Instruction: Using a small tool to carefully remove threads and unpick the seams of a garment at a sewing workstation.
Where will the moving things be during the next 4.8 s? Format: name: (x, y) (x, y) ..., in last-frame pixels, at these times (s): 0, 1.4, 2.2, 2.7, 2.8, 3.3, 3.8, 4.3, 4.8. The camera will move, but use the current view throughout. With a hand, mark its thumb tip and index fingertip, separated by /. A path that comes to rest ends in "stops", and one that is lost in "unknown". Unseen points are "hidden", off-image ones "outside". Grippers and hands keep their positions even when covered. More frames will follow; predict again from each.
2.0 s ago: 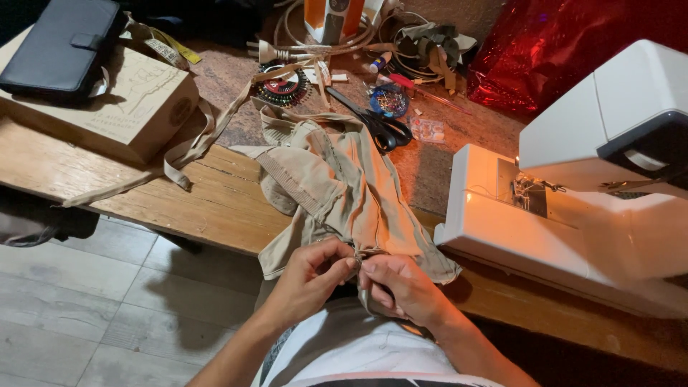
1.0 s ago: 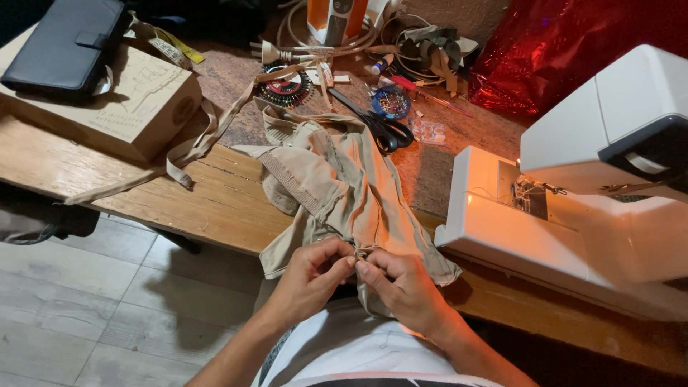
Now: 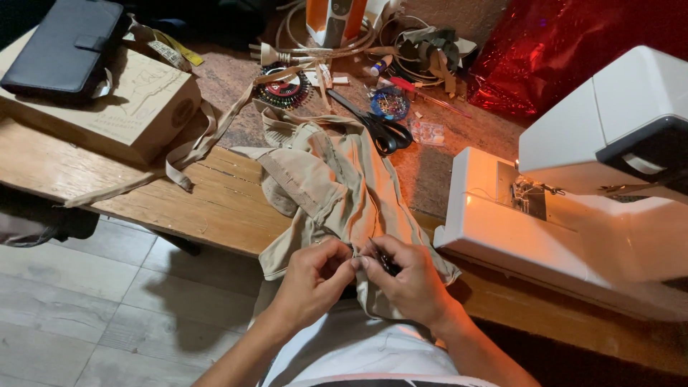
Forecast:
small dark thread snips: (387, 262) (406, 258) (387, 281) (386, 280) (384, 279) (385, 276) (403, 263) (392, 260) (380, 280)
left hand: (357, 260)/(345, 273) (360, 264)/(358, 276) (360, 266)/(362, 273) (359, 268)/(360, 274) (359, 268)/(361, 277) (359, 268)/(359, 278) (356, 269)/(357, 283) (351, 269)/(353, 280) (346, 266)/(349, 277)
right hand: (363, 260)/(363, 260) (387, 253)/(384, 246) (371, 281)/(380, 293) (367, 279)/(382, 290) (367, 279)/(377, 284) (367, 273)/(375, 279) (381, 267)/(376, 257) (373, 258)/(374, 249) (368, 281)/(369, 293)

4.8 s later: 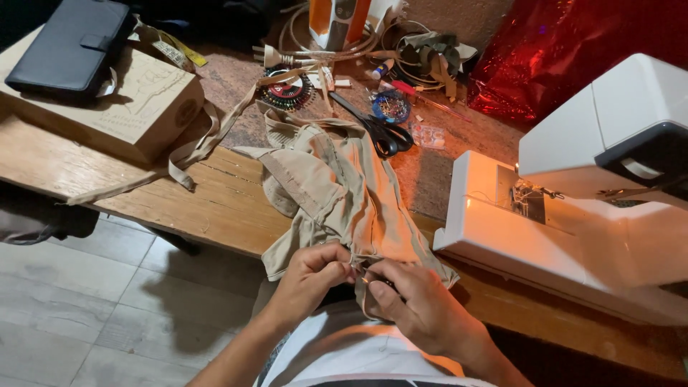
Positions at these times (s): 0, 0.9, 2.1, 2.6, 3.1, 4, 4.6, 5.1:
small dark thread snips: (382, 281) (379, 279) (380, 279) (380, 280) (380, 278) (394, 269) (396, 264) (411, 275)
right hand: (370, 281)/(370, 294) (365, 279)/(379, 298) (363, 277)/(382, 294) (362, 274)/(375, 292) (365, 274)/(378, 285) (367, 266)/(370, 271) (375, 257)/(376, 257) (390, 269)/(392, 278)

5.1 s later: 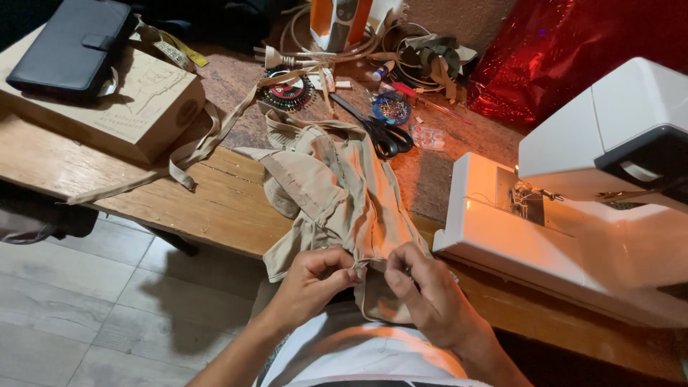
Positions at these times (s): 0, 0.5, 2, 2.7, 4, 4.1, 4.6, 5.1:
small dark thread snips: (412, 276) (381, 282) (383, 282) (383, 282) (405, 275) (403, 263) (392, 261) (413, 259)
right hand: (391, 271)/(393, 279) (369, 288)/(381, 301) (370, 278)/(388, 295) (368, 281)/(388, 296) (368, 282)/(381, 283) (369, 269)/(366, 252) (379, 257)/(382, 246) (393, 260)/(394, 259)

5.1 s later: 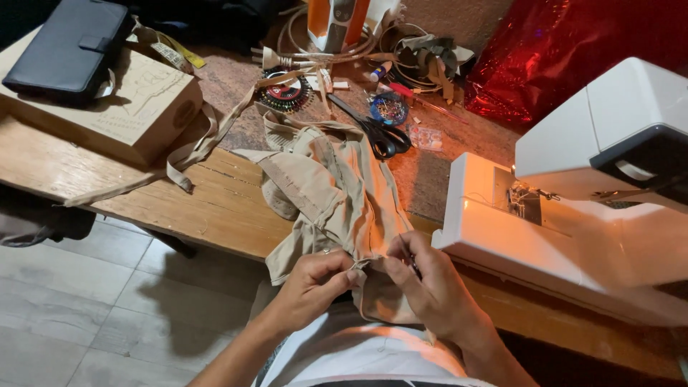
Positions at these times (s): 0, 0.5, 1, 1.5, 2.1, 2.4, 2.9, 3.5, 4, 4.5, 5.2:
small dark thread snips: (411, 259) (378, 283) (378, 281) (377, 281) (380, 279) (378, 277) (378, 277) (399, 265) (389, 258) (376, 282) (363, 278)
left hand: (356, 271)/(356, 291) (360, 274)/(349, 292) (360, 275)/(348, 292) (360, 276)/(346, 291) (358, 275)/(339, 289) (358, 276)/(345, 289) (361, 277)/(339, 288) (360, 275)/(346, 291) stops
right hand: (390, 260)/(391, 260) (365, 288)/(380, 302) (365, 287)/(382, 301) (365, 286)/(382, 293) (360, 282)/(378, 285) (362, 280)/(382, 283) (363, 278)/(381, 283) (369, 272)/(365, 257) (377, 258)/(375, 252) (370, 288)/(372, 307) (369, 276)/(393, 323)

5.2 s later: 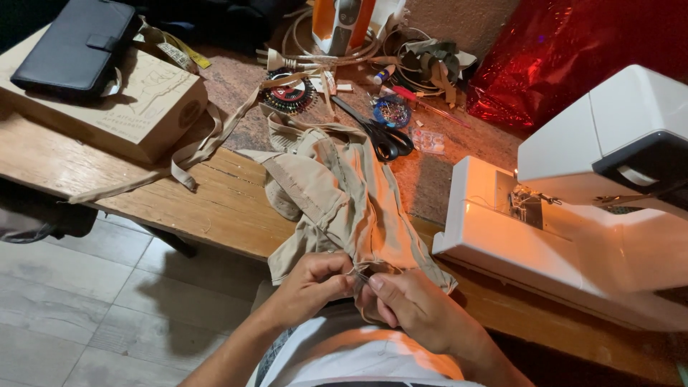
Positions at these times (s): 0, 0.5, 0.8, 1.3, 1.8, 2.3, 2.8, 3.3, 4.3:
small dark thread snips: (365, 278) (364, 279) (364, 278) (374, 281) (376, 283) (400, 283) (403, 258) (401, 254) (359, 275)
left hand: (356, 277)/(346, 292) (355, 278)/(342, 291) (355, 276)/(343, 292) (356, 277)/(340, 292) (356, 277)/(333, 291) (356, 274)/(340, 292) (355, 277)/(341, 294) (348, 273)/(332, 289) (346, 277)/(339, 291)
right hand: (372, 277)/(395, 324) (369, 278)/(398, 320) (370, 279)/(373, 312) (365, 281)/(383, 302) (363, 283)/(379, 296) (375, 285)/(374, 292) (382, 251)/(383, 245) (378, 248)/(389, 253) (365, 276)/(366, 312)

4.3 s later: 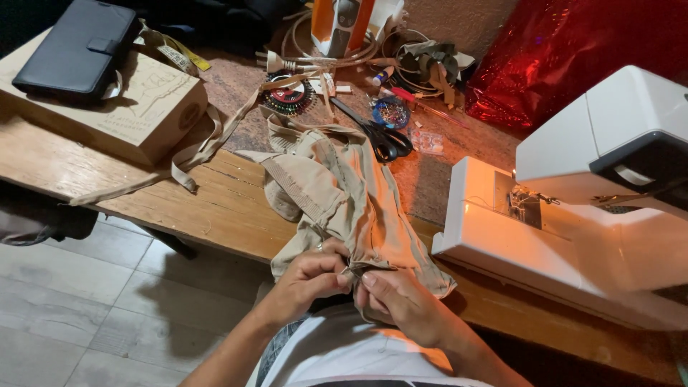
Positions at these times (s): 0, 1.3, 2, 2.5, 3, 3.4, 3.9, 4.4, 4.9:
beige garment with strap: (349, 214) (349, 214) (349, 214) (349, 214) (349, 213) (350, 220) (339, 221) (340, 214) (334, 212)
small dark thread snips: (359, 275) (359, 277) (406, 284) (418, 258) (442, 273) (441, 284) (421, 291) (421, 288) (415, 287)
left hand: (346, 278)/(339, 291) (349, 279)/(341, 295) (349, 281)/(342, 294) (339, 277)/(337, 292) (319, 264)/(313, 282) (121, 183)/(136, 203) outside (51, 211)/(36, 222) (210, 265)/(215, 250)
right hand: (364, 276)/(365, 313) (362, 275)/(366, 312) (385, 288)/(389, 302) (392, 260)/(394, 262) (401, 276)/(407, 262) (403, 289)/(414, 280) (398, 294)/(402, 283) (399, 292)/(402, 281) (394, 289)/(398, 277)

